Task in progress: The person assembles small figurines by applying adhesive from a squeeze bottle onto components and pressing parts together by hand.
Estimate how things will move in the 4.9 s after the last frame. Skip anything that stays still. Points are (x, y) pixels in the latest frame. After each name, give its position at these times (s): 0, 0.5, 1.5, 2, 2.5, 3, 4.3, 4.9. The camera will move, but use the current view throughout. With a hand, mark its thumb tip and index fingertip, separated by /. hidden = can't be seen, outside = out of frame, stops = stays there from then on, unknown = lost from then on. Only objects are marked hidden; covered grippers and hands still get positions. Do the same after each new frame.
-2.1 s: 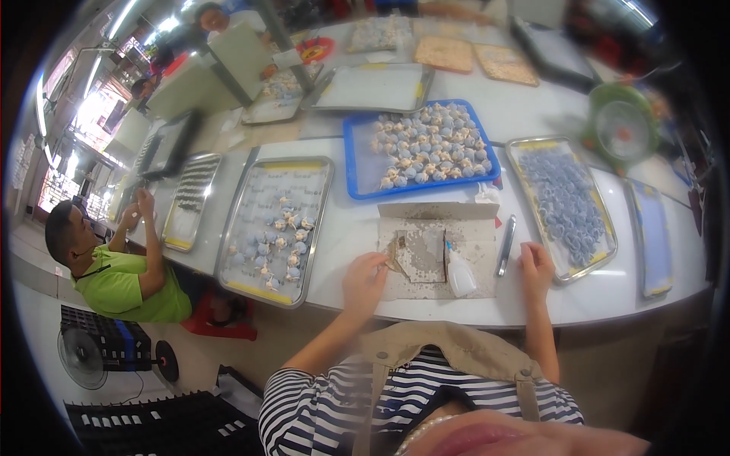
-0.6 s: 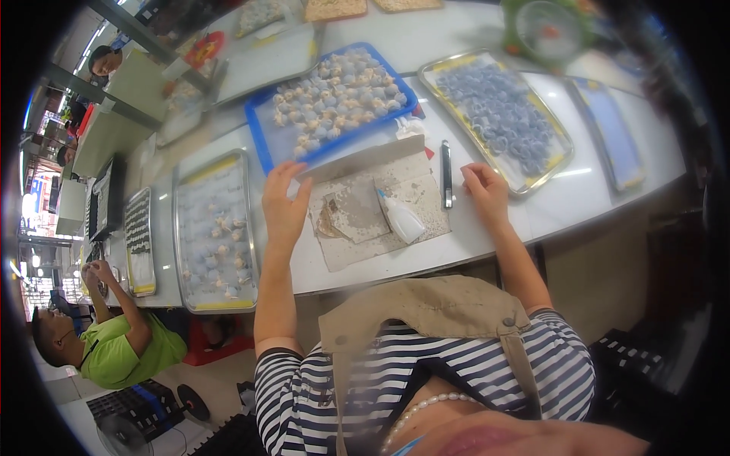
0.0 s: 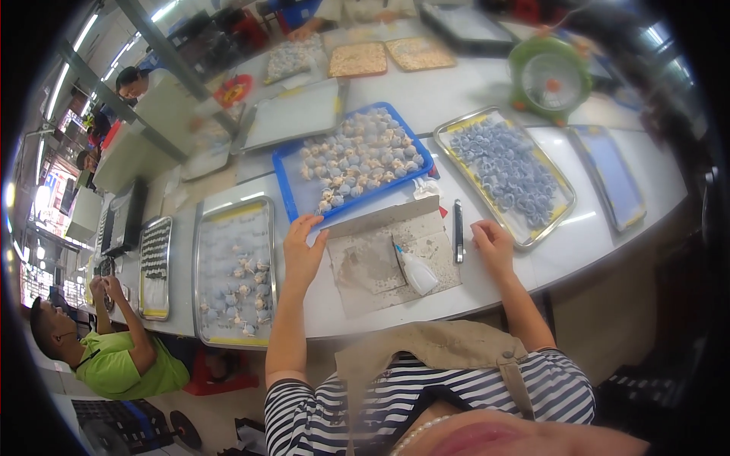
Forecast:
white glue squeeze bottle with blue tip: (417, 272) (417, 272) (416, 269) (412, 262) (431, 252) (446, 248) (448, 274) (437, 278)
small blue and cream figurine: hidden hidden (316, 216) (347, 271) (314, 274) (371, 268) (400, 287) (400, 288)
left hand: (324, 234)/(318, 220) (316, 203)/(313, 197) (323, 223)/(318, 209) (351, 274)/(349, 256) (317, 273)/(314, 261) (365, 269)/(367, 253) (405, 295)/(400, 276) (405, 296)/(399, 276)
right hand: (476, 229)/(475, 230) (475, 227)/(474, 227) (432, 272)/(433, 258) (413, 276)/(418, 249) (429, 262)/(435, 244) (448, 249)/(446, 240) (454, 275)/(465, 259) (438, 282)/(453, 265)

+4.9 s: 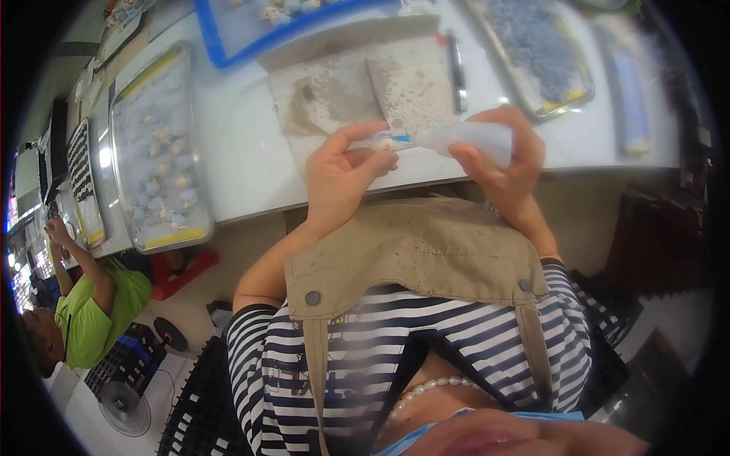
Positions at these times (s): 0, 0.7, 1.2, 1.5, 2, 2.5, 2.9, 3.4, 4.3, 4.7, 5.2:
white glue squeeze bottle with blue tip: (470, 141) (470, 143) (484, 138) (481, 141) (478, 132) (445, 85) (445, 85) (445, 85) (445, 85) (445, 85) hidden
small blue and cream figurine: (382, 144) (382, 143) (385, 139) (385, 141) (375, 136) (351, 123) (366, 112) (394, 89) (395, 114) (406, 109) (416, 130)
small pale blue figurine cap piece: hidden hidden hidden hidden hidden hidden hidden (482, 61) (406, 114) (415, 109) (422, 131)
left hand: (390, 157)/(380, 125) (393, 158)/(382, 128) (389, 153)/(380, 125) (388, 155)/(379, 127) (382, 147)/(373, 122) (354, 132)/(344, 109) (370, 122)/(357, 95) (403, 108)/(389, 71) (408, 133)/(398, 95) (414, 129)/(404, 96) (418, 150)/(423, 111)
right hand: (450, 144)/(476, 123) (446, 148)/(472, 125) (465, 136)/(488, 120) (460, 141)/(482, 123) (459, 131)/(480, 116) (448, 88)/(455, 80) (516, 25)/(516, 16) (493, 69)/(486, 49) (419, 131)/(426, 116) (432, 124)/(441, 108) (424, 145)/(398, 95)

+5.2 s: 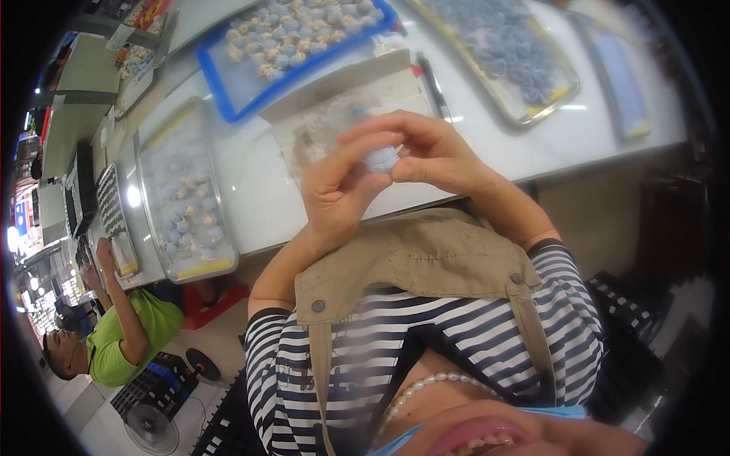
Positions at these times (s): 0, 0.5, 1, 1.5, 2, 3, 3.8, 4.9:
small blue and cream figurine: (381, 158) (373, 163) (390, 160) (367, 133) (368, 112) (360, 113) (352, 111) (351, 108)
small pale blue figurine cap piece: (387, 158) (379, 163) (394, 160) (371, 132) (372, 113) (363, 114) (355, 111) (354, 107)
left hand: (386, 175)/(385, 141) (381, 176)/(379, 143) (401, 172)/(397, 142) (383, 146)/(376, 111) (364, 124)/(369, 94) (367, 126)/(366, 95) unknown
right hand: (390, 170)/(361, 132) (390, 173)/(357, 137) (408, 163)/(372, 131) (388, 141)/(354, 112) (379, 114)/(350, 88) (369, 118)/(348, 94) (362, 114)/(341, 93) (363, 111)/(351, 91)

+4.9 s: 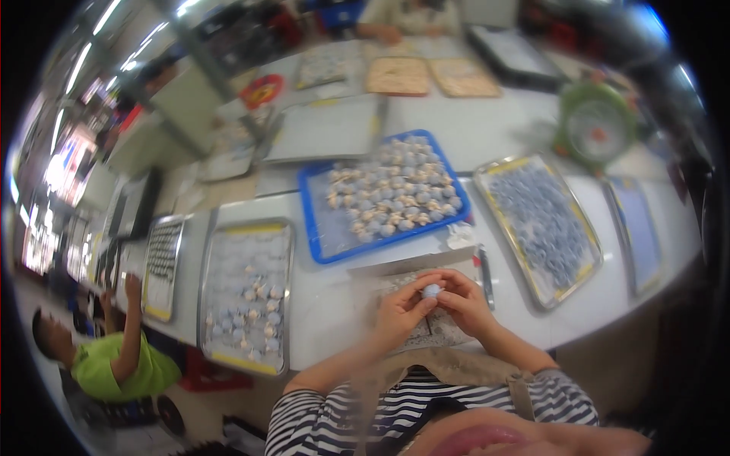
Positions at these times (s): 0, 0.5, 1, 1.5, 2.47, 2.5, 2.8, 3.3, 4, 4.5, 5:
small blue and cream figurine: (431, 292) (438, 284) (439, 283) (437, 292) (436, 291) (437, 291) (436, 289) (405, 257) (326, 250) (279, 246) (279, 246)
small pale blue figurine cap piece: (433, 292) (436, 287) (436, 285) (440, 292) (440, 292) (439, 292) (440, 291) (404, 263) hidden hidden hidden
left hand: (431, 299)/(435, 275) (428, 293)/(435, 271) (429, 298)/(434, 270) (430, 305)/(435, 281) (433, 305)/(435, 280) (433, 305)/(435, 279) (433, 305)/(435, 280) (402, 272)/(399, 250) (271, 282)/(265, 269) (335, 206)/(331, 196) (334, 205)/(329, 196)
right hand: (440, 296)/(432, 276) (440, 293)/(435, 269) (440, 294)/(438, 266) (441, 303)/(438, 275) (443, 300)/(438, 274) (443, 300)/(438, 274) (444, 300)/(439, 274) (444, 293)/(445, 264) (441, 299)/(438, 274) (440, 303)/(436, 285) (434, 314)/(427, 300)

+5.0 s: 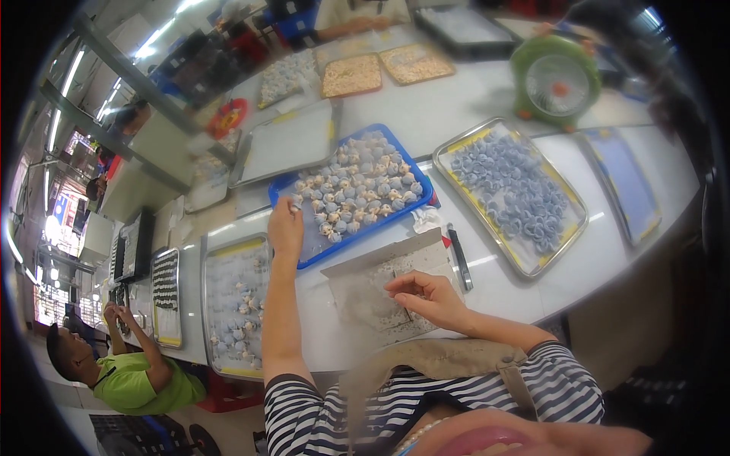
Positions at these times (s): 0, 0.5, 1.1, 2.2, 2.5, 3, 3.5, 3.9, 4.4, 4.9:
small blue and cream figurine: (294, 205) (331, 240) (378, 267) (356, 270) (373, 307) (377, 328) stops
left hand: (299, 212)/(293, 205) (341, 248)/(330, 233) (386, 273)/(382, 258) (365, 273)/(361, 259) (379, 310)/(376, 296) (384, 331)/(380, 319) stops
right hand: (401, 299)/(392, 286) (400, 295)/(392, 284) (399, 290)/(394, 283) (439, 276)/(441, 262) (441, 279)/(444, 265) (465, 268)/(464, 259) (481, 260)/(476, 252) (488, 256)/(485, 249) (498, 256)/(499, 248) (450, 269)/(449, 257)

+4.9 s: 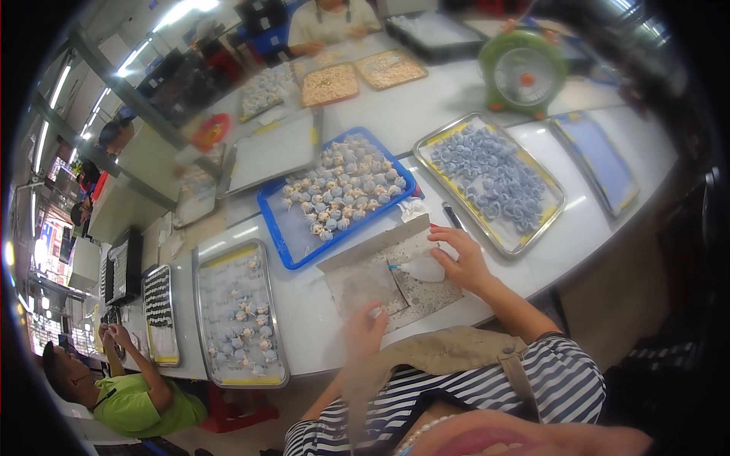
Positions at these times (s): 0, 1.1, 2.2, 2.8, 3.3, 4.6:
white glue squeeze bottle with blue tip: (423, 268) (423, 271) hidden (426, 273) (426, 273) (462, 277)
small blue and cream figurine: (375, 312) (378, 313) hidden (378, 307) (372, 314) (398, 302)
left hand: (383, 316)/(377, 304) (384, 316)/(378, 305) (385, 312)/(380, 301) (383, 310)/(378, 300) (380, 318)/(375, 306) (404, 308)/(399, 290)
right hand: (439, 250)/(437, 238) (426, 266)/(425, 252) outside/(350, 443) outside (565, 322)/(470, 363) (461, 277)/(460, 269)

